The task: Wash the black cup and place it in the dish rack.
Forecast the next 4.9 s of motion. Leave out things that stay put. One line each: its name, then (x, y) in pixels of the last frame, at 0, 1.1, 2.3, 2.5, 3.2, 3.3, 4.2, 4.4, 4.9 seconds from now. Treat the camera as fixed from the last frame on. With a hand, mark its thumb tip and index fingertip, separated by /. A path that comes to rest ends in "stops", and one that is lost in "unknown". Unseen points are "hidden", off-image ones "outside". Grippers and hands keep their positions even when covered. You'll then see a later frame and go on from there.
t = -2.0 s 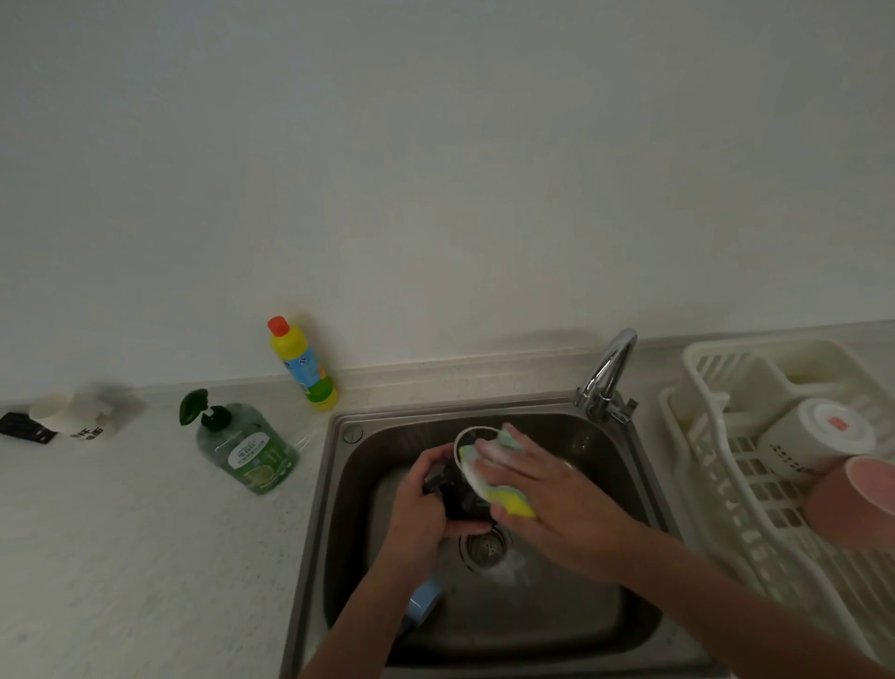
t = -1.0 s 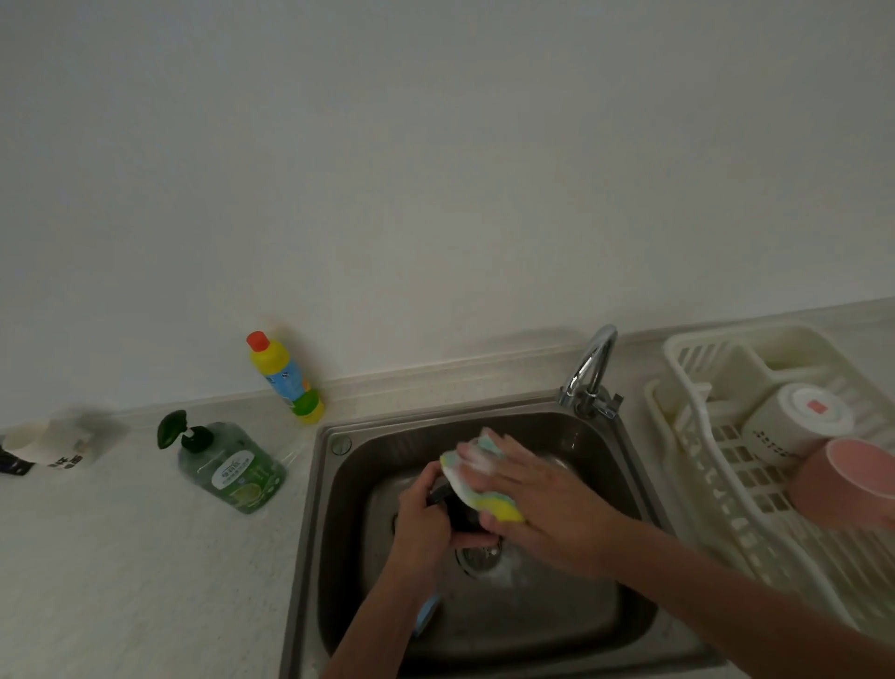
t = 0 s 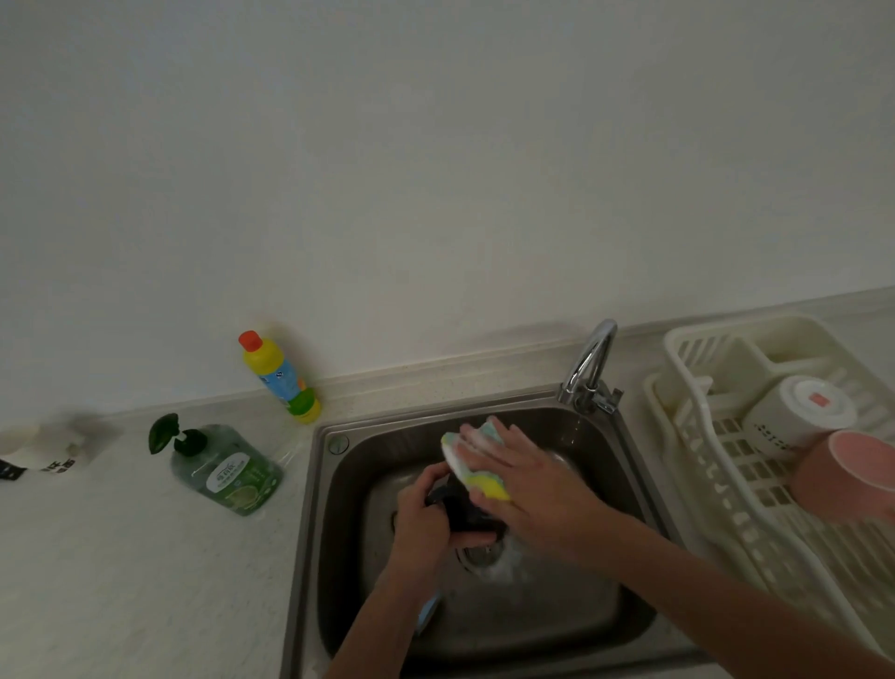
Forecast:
black cup: (464, 501) (463, 488) (475, 508) (465, 508) (476, 512) (492, 526) (488, 511) (498, 524) (474, 505)
yellow and green sponge: (475, 461) (493, 478) (492, 459) (501, 510) (511, 522) (504, 480) (542, 506) (517, 478) (525, 499)
left hand: (451, 502)/(468, 469) (451, 491)/(468, 460) (457, 505)/(473, 475) (452, 506)/(470, 475) (459, 511)/(478, 479) (475, 513)/(493, 485) (467, 515)/(488, 483) (478, 522)/(496, 489) (460, 514)/(475, 481)
right hand: (473, 495)/(456, 443) (482, 501)/(465, 450) (485, 476)/(475, 433) (491, 534)/(474, 482) (507, 548)/(489, 487) (498, 504)/(486, 452) (528, 527)/(515, 472) (506, 498)/(494, 452) (513, 521)/(500, 472)

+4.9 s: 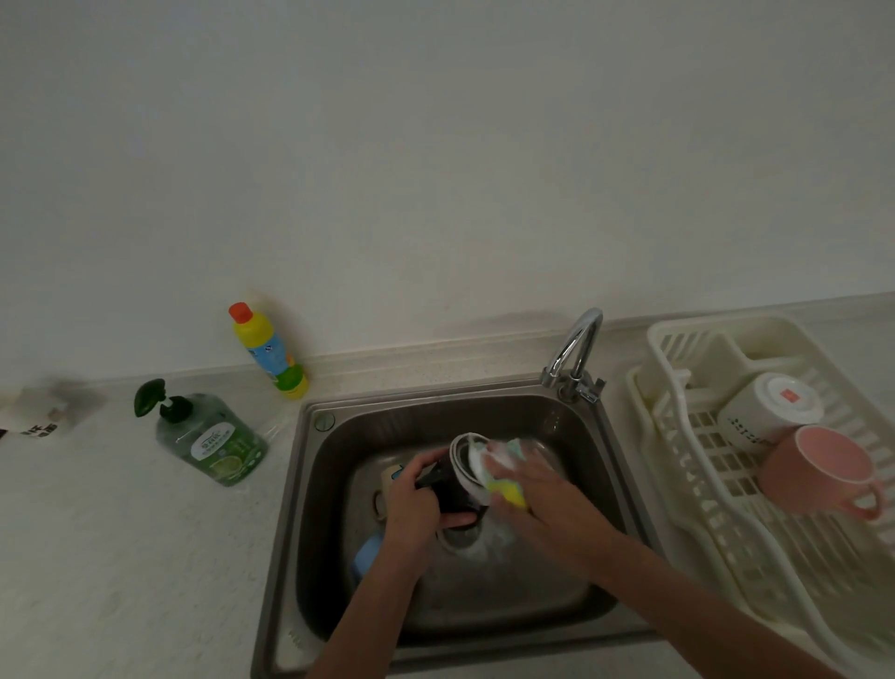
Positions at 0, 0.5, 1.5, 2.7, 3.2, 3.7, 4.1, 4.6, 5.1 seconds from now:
black cup: (454, 480) (442, 483) (430, 440) (428, 442) (471, 460) (506, 465) (516, 467) (545, 446) (542, 439)
yellow and green sponge: (503, 473) (463, 460) (455, 406) (448, 371) stops
left hand: (440, 488)/(456, 457) (430, 486)/(445, 454) (406, 450)/(416, 424) (402, 462)/(417, 418) (447, 464)/(460, 417) (457, 480)/(470, 450) (480, 476)/(500, 456) (531, 478)/(535, 432) (525, 467)/(534, 422)
right hand: (490, 494)/(481, 448) (459, 481)/(451, 440) (461, 411)/(459, 403) (436, 398)/(441, 405) (471, 443)/(460, 469) (503, 466)/(504, 443) (514, 492)/(513, 438) (557, 461)/(545, 416) (567, 410)/(563, 390)

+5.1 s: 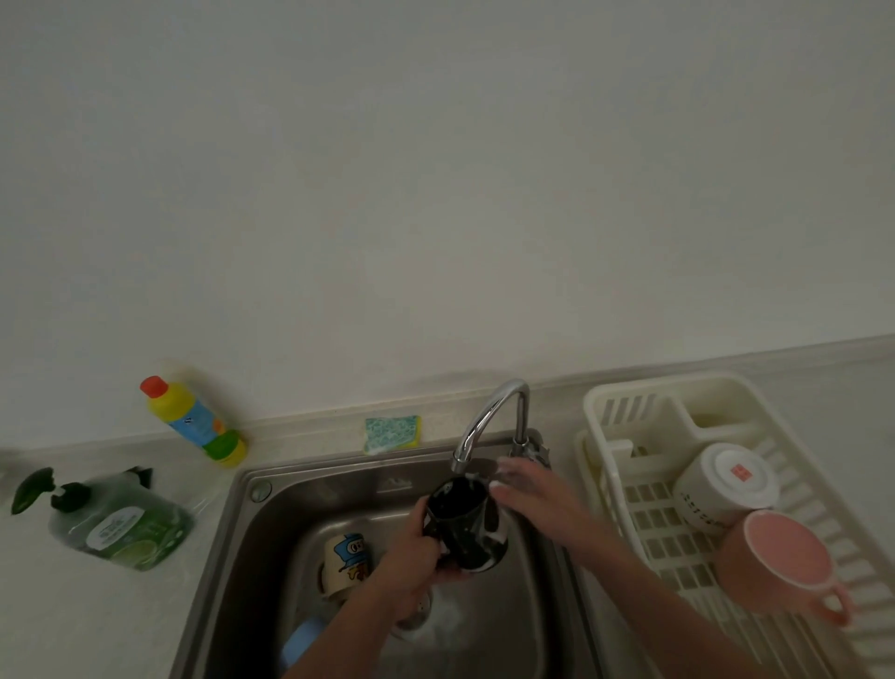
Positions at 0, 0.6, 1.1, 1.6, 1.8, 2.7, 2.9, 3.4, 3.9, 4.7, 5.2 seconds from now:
black cup: (466, 524) (457, 540) (456, 529) (456, 522) (455, 517) (452, 528) (452, 529) (435, 523) (436, 532) (435, 522) (432, 524)
left hand: (444, 558)/(458, 503) (422, 564)/(445, 516) (426, 547)/(440, 516) (427, 554)/(443, 536) (427, 539)/(443, 534) (440, 562)/(445, 549) (444, 563)/(444, 553) (426, 553)/(416, 553) (427, 560)/(418, 559) (428, 553)/(417, 545) (424, 556)/(415, 545)
right hand: (487, 493)/(491, 466) (512, 483)/(521, 459) (464, 575)/(462, 480) (446, 570)/(454, 490) (446, 561)/(451, 482) (482, 558)/(463, 530) (482, 558)/(464, 535) (461, 563)/(439, 535) (459, 569)/(444, 547) (454, 572)/(441, 544) (452, 567)/(437, 531)

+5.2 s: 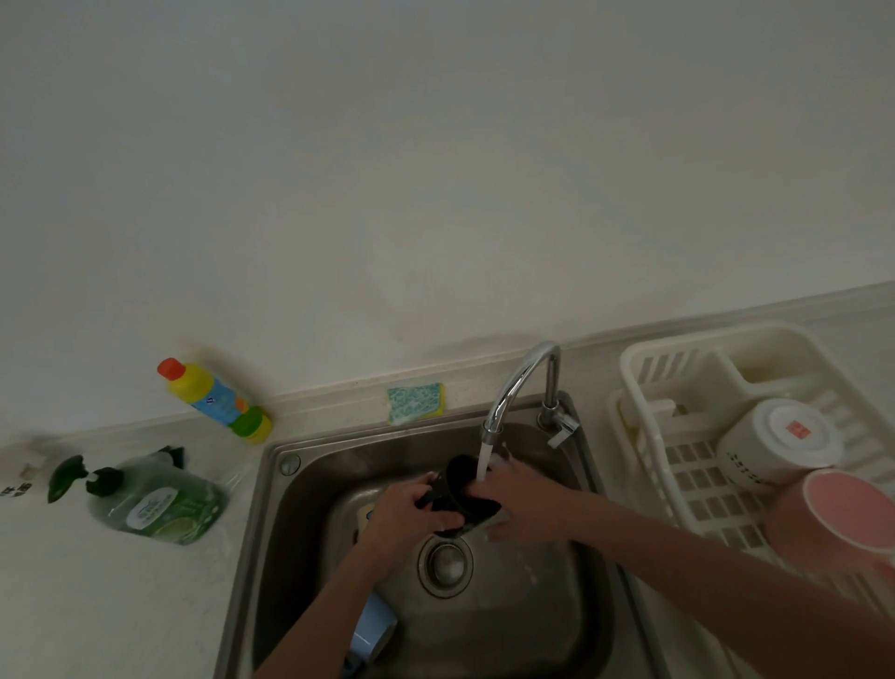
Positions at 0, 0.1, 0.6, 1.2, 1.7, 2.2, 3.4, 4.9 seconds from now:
left hand: (457, 527)/(447, 516) (458, 524)/(449, 512) (465, 523)/(456, 513) (464, 529)/(453, 522) (460, 532)/(447, 523) (461, 530)/(453, 516) (459, 528)/(453, 510) (467, 520)/(463, 500)
right hand: (486, 536)/(468, 500) (490, 549)/(479, 518) (490, 548)/(480, 515) (490, 554)/(477, 523) (490, 551)/(468, 517) (489, 551)/(467, 514) (492, 543)/(470, 517) (485, 549)/(470, 505)

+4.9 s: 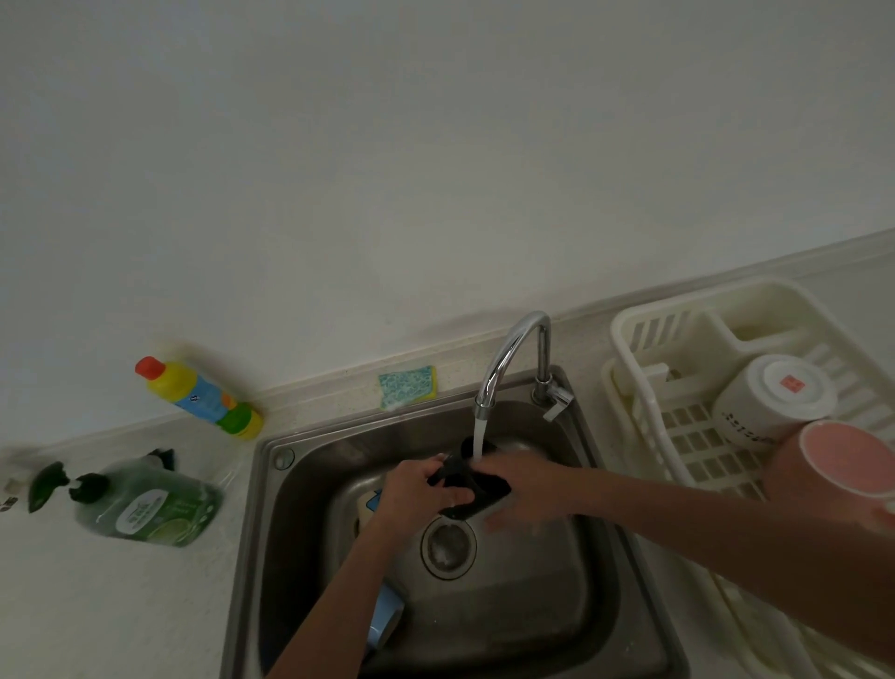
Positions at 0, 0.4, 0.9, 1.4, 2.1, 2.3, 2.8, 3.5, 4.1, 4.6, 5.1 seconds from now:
black cup: (473, 480) (471, 474) (467, 481) (461, 481) (463, 478) (461, 473) (476, 469) (464, 463) (507, 444) (471, 474) (472, 469)
left hand: (466, 498)/(460, 478) (465, 498)/(458, 472) (461, 502)/(454, 484) (459, 502)/(451, 480) (458, 499)/(451, 474) (458, 496)/(452, 467) (464, 479)/(464, 471) (453, 460)/(452, 457) (504, 439)/(504, 440) (461, 461)/(470, 464) (476, 472)/(476, 463)
right hand: (486, 525)/(468, 484) (495, 525)/(480, 489) (492, 518)/(470, 488) (500, 517)/(476, 494) (487, 520)/(463, 486) (486, 509)/(463, 473) (479, 498)/(468, 446) (468, 508)/(456, 444) (514, 457)/(514, 410) (467, 471)/(477, 455) (480, 461)/(476, 439)

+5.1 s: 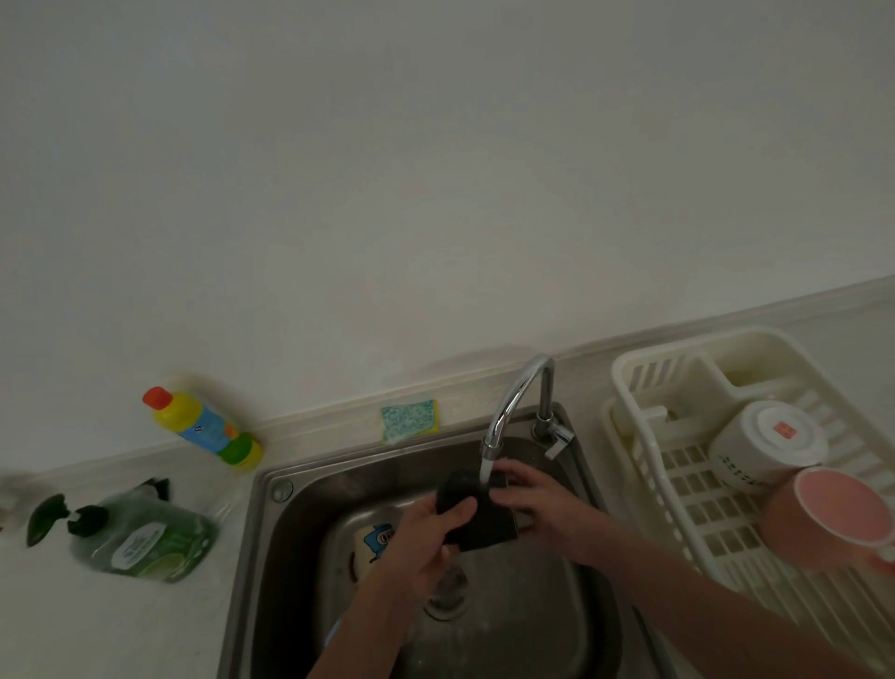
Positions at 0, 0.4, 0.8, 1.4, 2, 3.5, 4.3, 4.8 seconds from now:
black cup: (477, 510) (469, 517) (470, 521) (468, 520) (465, 523) (472, 513) (469, 512) (502, 508)
left hand: (481, 513)/(480, 502) (455, 495)/(470, 502) (464, 498)/(465, 503) (462, 502)/(465, 507) (464, 520)/(467, 512) (470, 496)/(473, 501) (438, 520)/(441, 503) (471, 524)/(480, 529)
right hand: (485, 501)/(480, 479) (467, 492)/(466, 486) (466, 490)/(468, 496) (463, 499)/(466, 493) (475, 523)/(467, 486) (473, 503)/(475, 481) (458, 540)/(468, 469) (489, 547)/(492, 448)

